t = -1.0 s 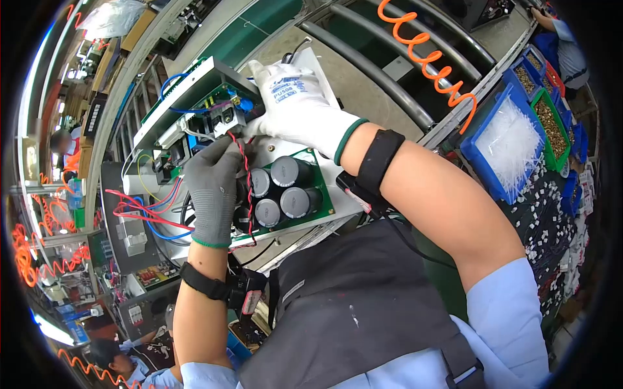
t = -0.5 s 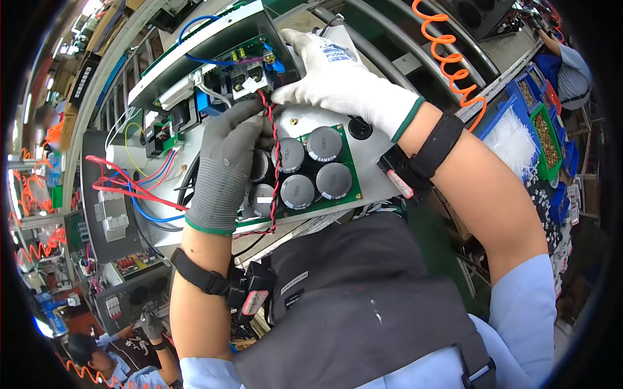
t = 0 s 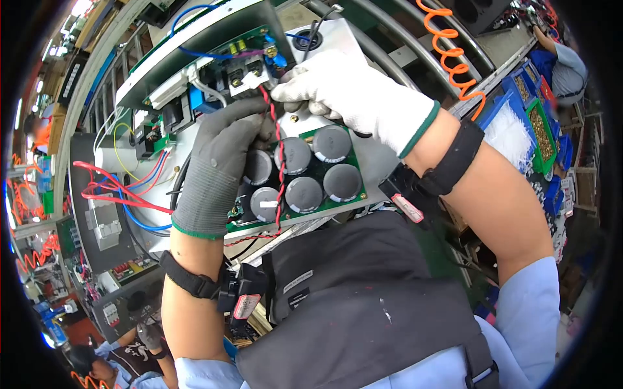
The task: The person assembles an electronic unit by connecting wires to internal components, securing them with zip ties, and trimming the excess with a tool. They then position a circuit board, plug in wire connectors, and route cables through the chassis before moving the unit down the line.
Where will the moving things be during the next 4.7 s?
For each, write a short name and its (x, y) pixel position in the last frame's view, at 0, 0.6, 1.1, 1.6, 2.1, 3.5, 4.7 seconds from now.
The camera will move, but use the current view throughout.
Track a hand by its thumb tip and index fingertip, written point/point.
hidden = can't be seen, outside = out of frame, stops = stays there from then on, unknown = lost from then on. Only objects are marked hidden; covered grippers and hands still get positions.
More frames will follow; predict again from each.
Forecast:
black sleeved cable: (182, 175) (200, 163) (201, 163) (202, 163) (199, 162) (181, 167) (196, 191)
white wire bundle: hidden hidden hidden hidden hidden (166, 285) (186, 244)
left hand: (257, 120)/(272, 119) (262, 124)/(261, 108) (260, 127)/(261, 113) (264, 131)/(256, 102) (268, 135)/(262, 117) (137, 202)/(132, 167) (180, 238)/(182, 232)
right hand: (271, 93)/(279, 103) (280, 90)/(287, 99) (278, 87)/(282, 90) (274, 87)/(280, 96) (272, 85)/(278, 98) (216, 185)/(207, 152) (220, 185)/(215, 161)

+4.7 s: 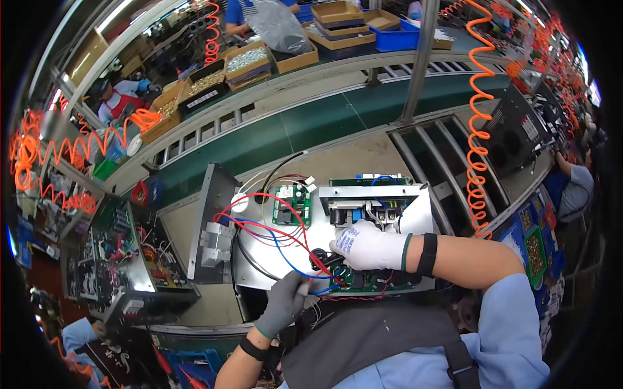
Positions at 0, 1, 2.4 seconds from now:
black sleeved cable: (328, 261) (328, 235) hidden
white wire bundle: (306, 289) (326, 246) (328, 240)
left hand: (310, 284)/(308, 281) (320, 254)/(318, 234) (320, 241)/(325, 224)
right hand: (349, 263)/(346, 248) (346, 248)/(341, 237) (346, 260)/(342, 237)

